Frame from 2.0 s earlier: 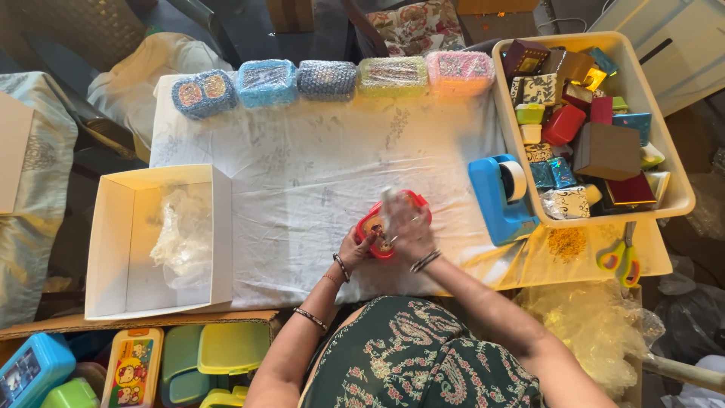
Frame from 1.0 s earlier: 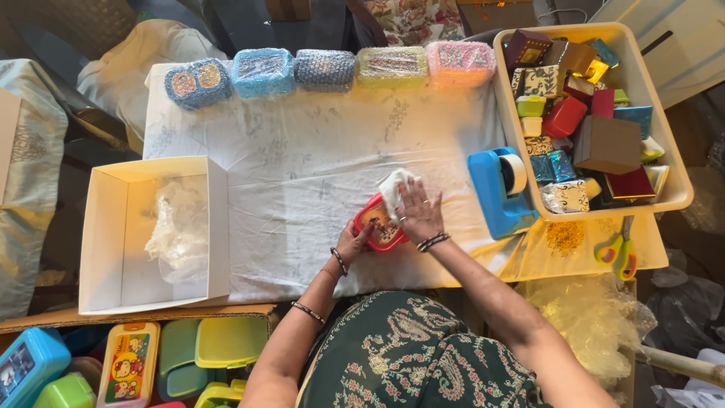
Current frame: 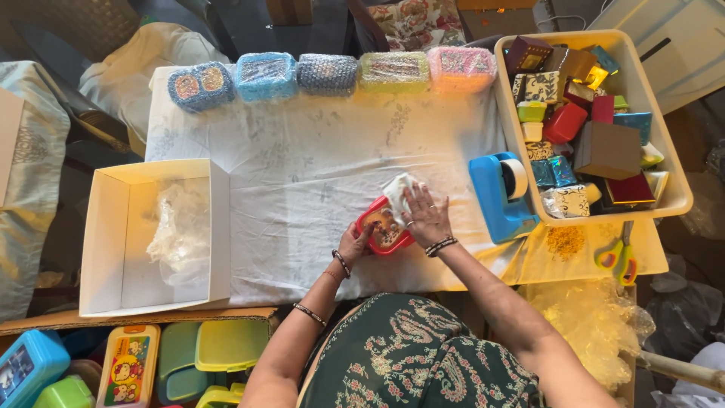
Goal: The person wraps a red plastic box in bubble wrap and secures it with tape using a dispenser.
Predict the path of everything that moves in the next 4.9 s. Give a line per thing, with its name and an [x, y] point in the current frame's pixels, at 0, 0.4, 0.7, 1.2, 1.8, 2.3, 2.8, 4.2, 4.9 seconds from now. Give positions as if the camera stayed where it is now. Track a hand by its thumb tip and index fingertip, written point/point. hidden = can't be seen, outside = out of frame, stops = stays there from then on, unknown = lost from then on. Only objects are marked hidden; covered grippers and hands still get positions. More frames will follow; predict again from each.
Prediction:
red plastic box with cartoon lid: [389, 223] [392, 220] [393, 219] [391, 220] [403, 216] [401, 220] [396, 218] [385, 220] [400, 228]
white wiping cloth: [400, 194] [375, 209] [383, 215] [421, 201] [370, 209] [413, 195] [407, 191] [417, 197] [418, 197]
left hand: [372, 223]/[370, 222] [371, 221]/[371, 225] [370, 222]/[368, 222] [372, 224]/[369, 220] [382, 234]/[374, 219] [388, 241]/[385, 215] [391, 237]/[381, 213] [390, 239]/[379, 215] [372, 224]/[366, 210]
right hand: [403, 214]/[406, 187] [384, 225]/[383, 198] [390, 231]/[390, 204] [423, 203]/[426, 191] [378, 231]/[377, 209] [424, 186]/[419, 190] [421, 181]/[418, 185] [429, 189]/[417, 194] [420, 215]/[421, 199]

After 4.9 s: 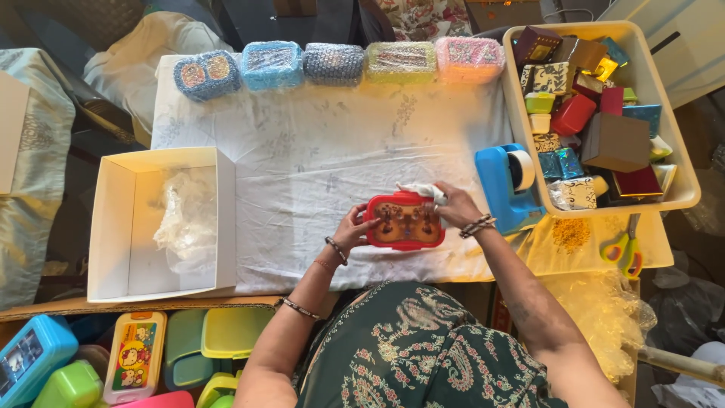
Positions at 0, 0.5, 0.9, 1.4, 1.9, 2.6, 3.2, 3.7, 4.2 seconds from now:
red plastic box with cartoon lid: [403, 222] [393, 217] [400, 216] [397, 214] [393, 215] [400, 208] [397, 207] [399, 205] [392, 209]
white wiping cloth: [423, 192] [384, 197] [367, 212] [387, 202] [396, 190] [375, 207] [380, 211] [375, 201] [386, 192]
right hand: [424, 210]/[426, 194] [395, 216]/[390, 192] [379, 234]/[379, 207] [387, 223]/[390, 194] [396, 215]/[402, 187] [389, 228]/[386, 200] [393, 233]/[386, 207] [388, 221]/[382, 194] [393, 211]/[390, 185]

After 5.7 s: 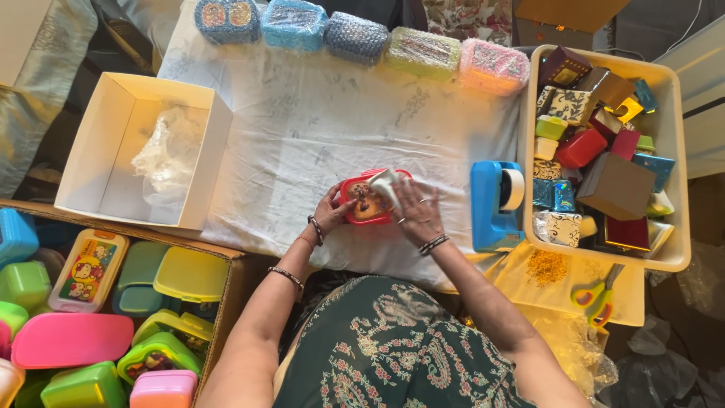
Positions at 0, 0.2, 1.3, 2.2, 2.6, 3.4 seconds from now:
red plastic box with cartoon lid: [373, 198] [375, 198] [391, 206] [376, 206] [367, 191] [373, 192]
white wiping cloth: [386, 185] [399, 180] [393, 182] [389, 182] [366, 166] [337, 189]
left hand: [354, 201]/[347, 181] [354, 201]/[347, 181] [389, 222]/[381, 196] [372, 221]/[360, 193] [380, 204]/[364, 171] [357, 218]/[344, 202]
right hand: [391, 211]/[393, 183] [410, 199]/[410, 176] [408, 181]/[401, 182] [408, 187]/[393, 187] [384, 174]/[379, 168] [355, 193]/[353, 187]

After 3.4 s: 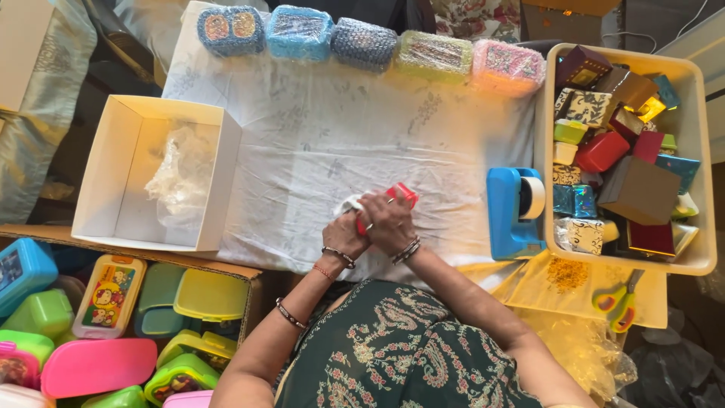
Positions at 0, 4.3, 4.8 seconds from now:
red plastic box with cartoon lid: [389, 205] [420, 225] [420, 224]
white wiping cloth: [352, 205] [446, 231] [447, 229]
right hand: [372, 209]/[368, 202] [441, 203]/[430, 199] [441, 202]/[430, 200]

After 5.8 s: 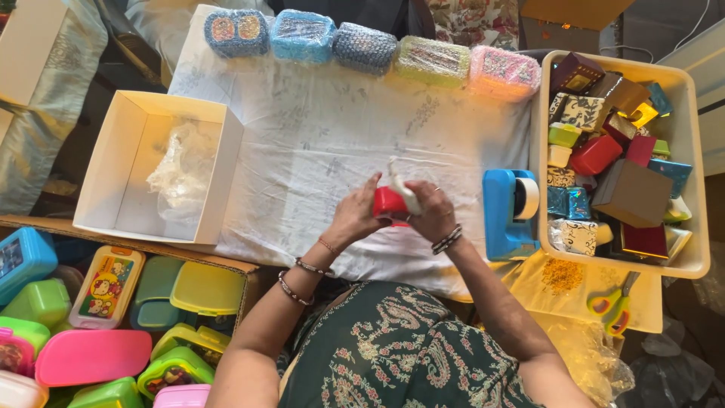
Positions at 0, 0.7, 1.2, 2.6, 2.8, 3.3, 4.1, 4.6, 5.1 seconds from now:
red plastic box with cartoon lid: [391, 205] [392, 212] [391, 215] [403, 197] [388, 211] [388, 217] [396, 217] [378, 204] [380, 202]
white wiping cloth: [402, 188] [419, 190] [404, 197] [424, 213] [403, 190] [407, 197] [420, 186] [440, 193] [442, 203]
left hand: [398, 222]/[379, 176] [392, 228]/[369, 208] [393, 229]/[373, 208] [384, 223]/[369, 201] [385, 223]/[370, 196] [391, 236]/[369, 214] [387, 232]/[370, 211] [369, 215]/[345, 181] [370, 221]/[360, 191]
right hand: [392, 213]/[407, 182] [431, 188]/[425, 190] [420, 192]/[414, 191] [421, 191]/[420, 175] [398, 218]/[405, 182] [423, 191]/[420, 191] [439, 187]/[432, 191] [427, 204]/[440, 183] [410, 215]/[407, 194]

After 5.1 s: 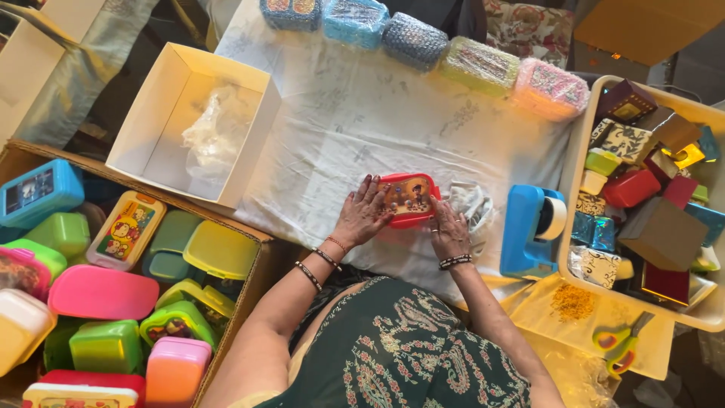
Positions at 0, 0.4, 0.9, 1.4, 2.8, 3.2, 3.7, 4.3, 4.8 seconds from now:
clear bubble wrap sheet: hidden hidden hidden hidden outside outside [538, 333] [474, 248] [459, 226]
left hand: [391, 216]/[386, 186] [389, 221]/[385, 188] [373, 230]/[382, 185] [375, 226]/[385, 184] [484, 271]/[491, 265] [517, 316]/[526, 309] [533, 330]/[536, 307] [452, 211]/[457, 208] [450, 235]/[440, 185]
right hand: [432, 217]/[432, 196] [430, 219]/[432, 199] [432, 235]/[442, 217] [488, 356]/[492, 354] outside outside [557, 335]/[587, 320] [518, 282]/[522, 275] [500, 254]/[504, 248]

